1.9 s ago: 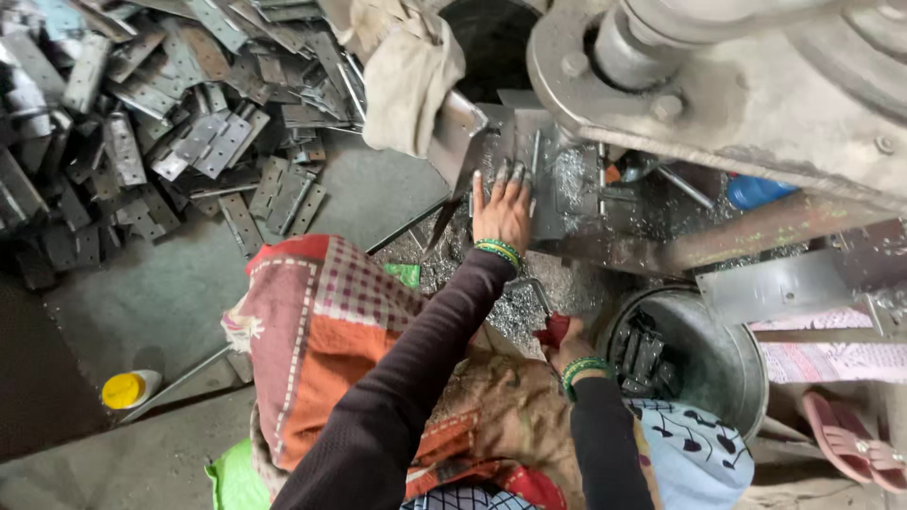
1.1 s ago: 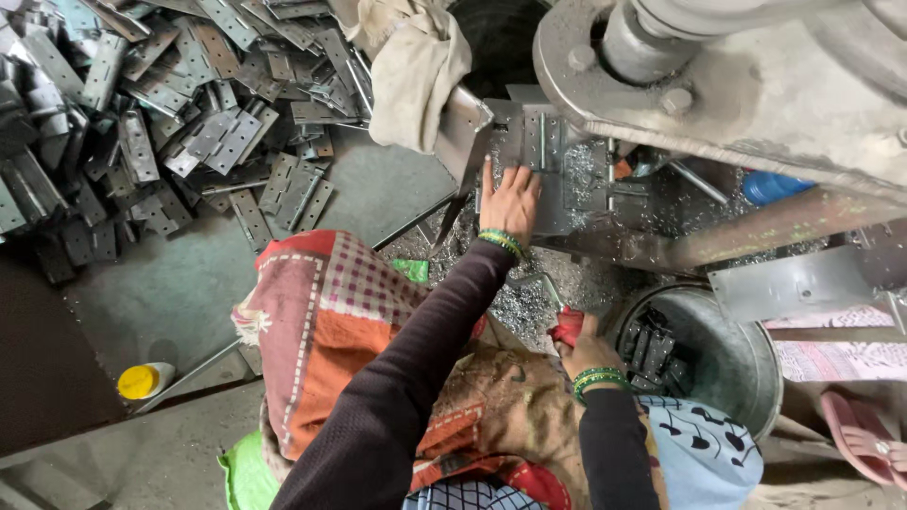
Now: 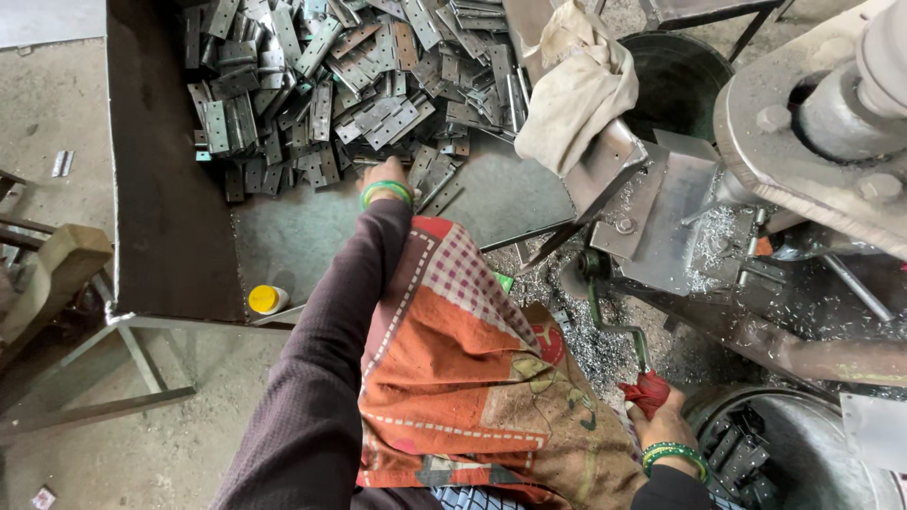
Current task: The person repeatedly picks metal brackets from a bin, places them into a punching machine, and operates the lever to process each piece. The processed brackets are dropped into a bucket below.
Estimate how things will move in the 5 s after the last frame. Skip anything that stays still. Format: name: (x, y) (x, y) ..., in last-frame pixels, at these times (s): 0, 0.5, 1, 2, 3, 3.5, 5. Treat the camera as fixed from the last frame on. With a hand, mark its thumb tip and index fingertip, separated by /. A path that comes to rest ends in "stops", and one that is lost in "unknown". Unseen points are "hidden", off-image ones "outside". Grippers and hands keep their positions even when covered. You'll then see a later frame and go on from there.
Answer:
steel hinge bracket with holes: (419, 166) (420, 186) (466, 196) (602, 226) (668, 232) (666, 234) (676, 201)
left hand: (423, 192)/(397, 166) (426, 181)/(404, 170) (442, 181)/(416, 165) (588, 239)/(603, 215) (652, 267)/(655, 242) (650, 269)/(656, 241) (657, 236)/(669, 207)

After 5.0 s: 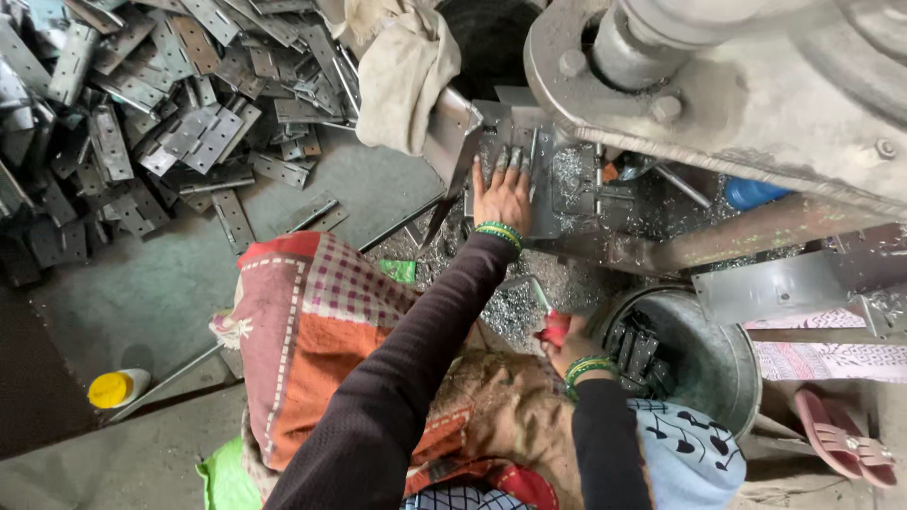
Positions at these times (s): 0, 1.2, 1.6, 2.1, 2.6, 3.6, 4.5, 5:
steel hinge bracket with holes: (524, 154) (525, 140) (526, 167) (543, 162) (543, 193) (540, 204) stops
left hand: (518, 191)/(522, 161) (518, 165)/(530, 139) (522, 264)/(524, 206) (544, 229)/(524, 174) (544, 246)/(522, 190) (538, 226)/(542, 195) (522, 225)/(541, 197) (523, 234)/(518, 195)

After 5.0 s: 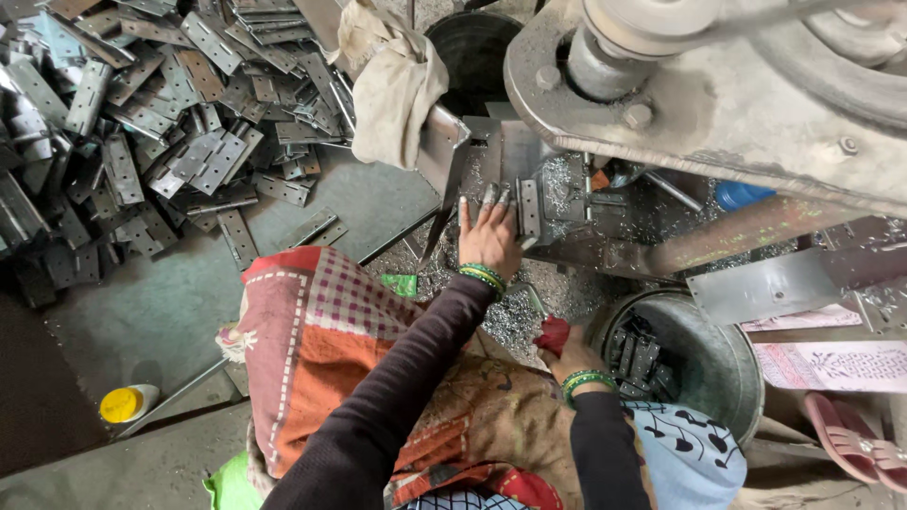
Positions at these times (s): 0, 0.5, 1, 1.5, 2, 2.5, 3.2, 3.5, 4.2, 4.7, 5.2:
steel hinge bracket with holes: (529, 208) (528, 207) (513, 196) (511, 197) (510, 197) (512, 197) (513, 180) (513, 167) (514, 157) stops
left hand: (515, 240)/(508, 204) (517, 245)/(507, 210) (520, 234)/(509, 201) (508, 239)/(508, 216) (508, 236)/(510, 206) (503, 246)/(507, 221) (515, 227)/(511, 196) (509, 214)/(509, 183) stops

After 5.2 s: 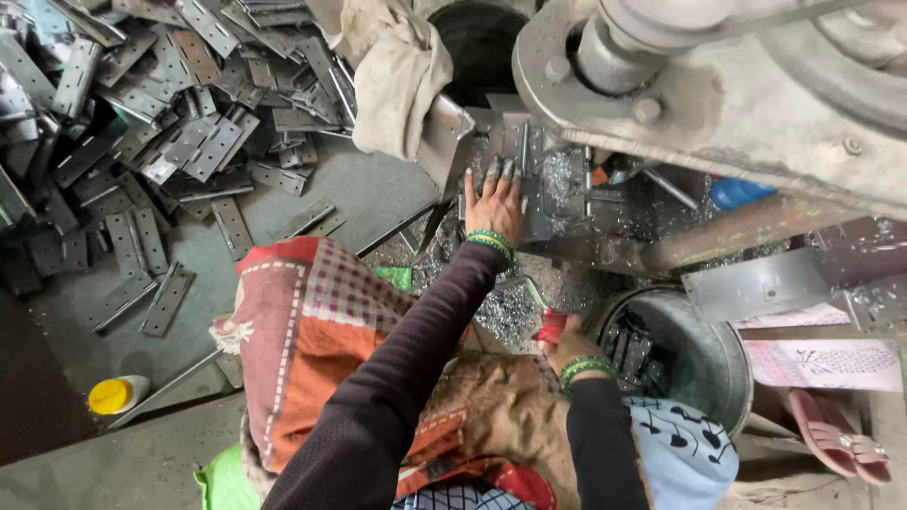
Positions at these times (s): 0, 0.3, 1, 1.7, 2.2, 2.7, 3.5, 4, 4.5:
steel hinge bracket with holes: (167, 299) (167, 299) (167, 299) (167, 299) (167, 299) (167, 299) (167, 295) (173, 290) (151, 288)
left hand: (514, 206)/(515, 170) (514, 204)/(515, 169) (515, 202)/(513, 178) (524, 191)/(516, 161) (537, 219)/(516, 186) (525, 203)/(516, 168) (170, 308)/(151, 292) (179, 303)/(160, 294) (160, 300)/(139, 287)
right hand: (548, 340)/(571, 321) (536, 344)/(562, 323) (530, 341)/(552, 316) (525, 332)/(551, 316) (543, 348)/(574, 325) (541, 348)/(574, 319) (535, 338)/(542, 315) (544, 340)/(557, 313) (544, 345)/(567, 317)

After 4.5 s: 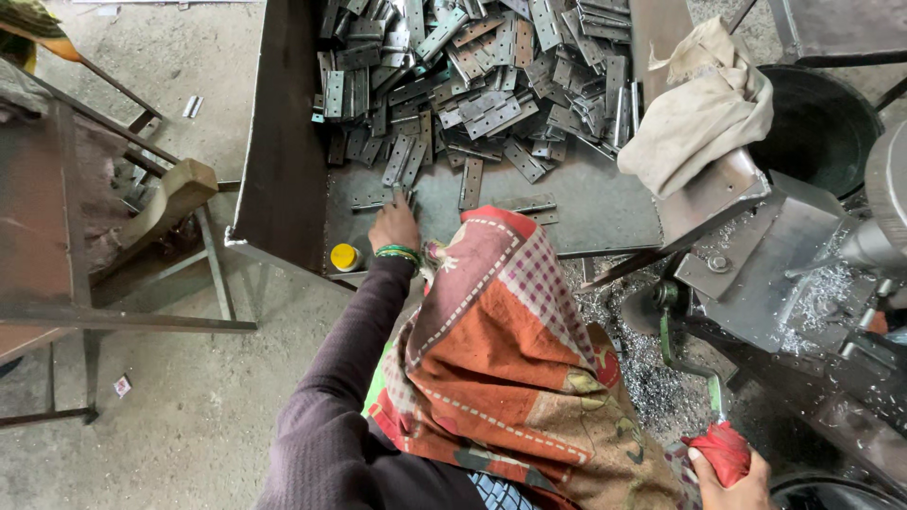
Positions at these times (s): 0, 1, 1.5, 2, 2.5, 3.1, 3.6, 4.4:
crank handle with red cloth grip: (721, 452) (717, 448) (719, 446) (698, 438) (697, 436) (695, 438) (724, 439) (728, 445)
steel hinge bracket with holes: (404, 200) (769, 318) (768, 301) (762, 280) (773, 263) (786, 245) (792, 234) (782, 300)
left hand: (405, 211)/(398, 195) (747, 305)/(759, 279) (739, 325)/(766, 281) (766, 314)/(765, 271) (752, 296)/(765, 271) (758, 278)/(778, 253) (766, 269)/(784, 245) (747, 356)/(751, 301)
right hand: (691, 452)/(737, 444) (695, 455)/(747, 451) (693, 444)/(753, 450) (678, 434)/(712, 431) (685, 440)/(724, 439) (684, 447)/(725, 448) (705, 450)/(751, 457) (705, 449)/(760, 453)

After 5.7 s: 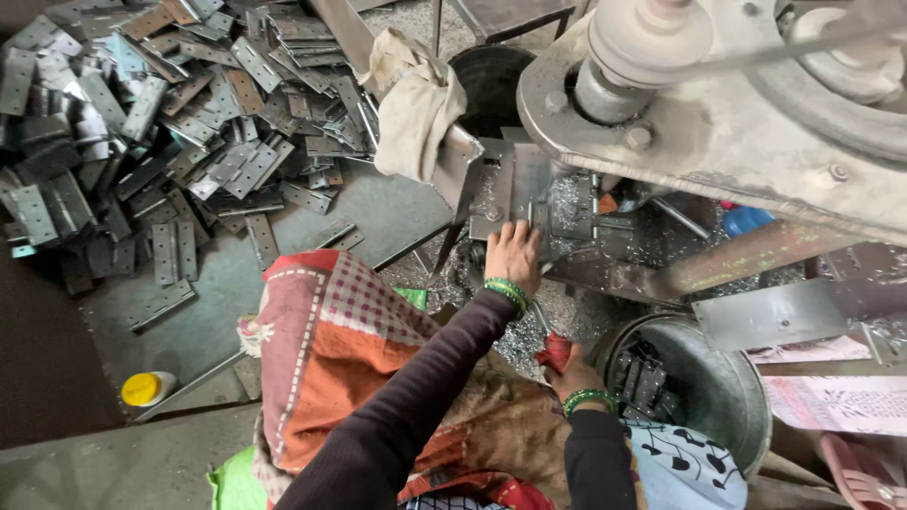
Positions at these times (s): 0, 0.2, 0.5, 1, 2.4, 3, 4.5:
crank handle with red cloth grip: (554, 351) (555, 353) (566, 340) (556, 346) (567, 328) (566, 327) (547, 350)
steel hinge bracket with holes: (536, 220) (528, 224) (520, 214) (520, 212) (522, 204) (521, 203) (524, 173)
left hand: (545, 258)/(536, 227) (544, 255)/(531, 221) (535, 246)/(517, 214) (523, 245)/(518, 218) (517, 248)/(520, 219) (516, 249)/(521, 218) (523, 224)/(522, 198)
right hand: (544, 370)/(571, 350) (545, 371)/(572, 353) (554, 357)/(588, 339) (546, 354)/(578, 339) (554, 344)/(587, 332) (554, 343)/(589, 329) (541, 356)/(566, 340)

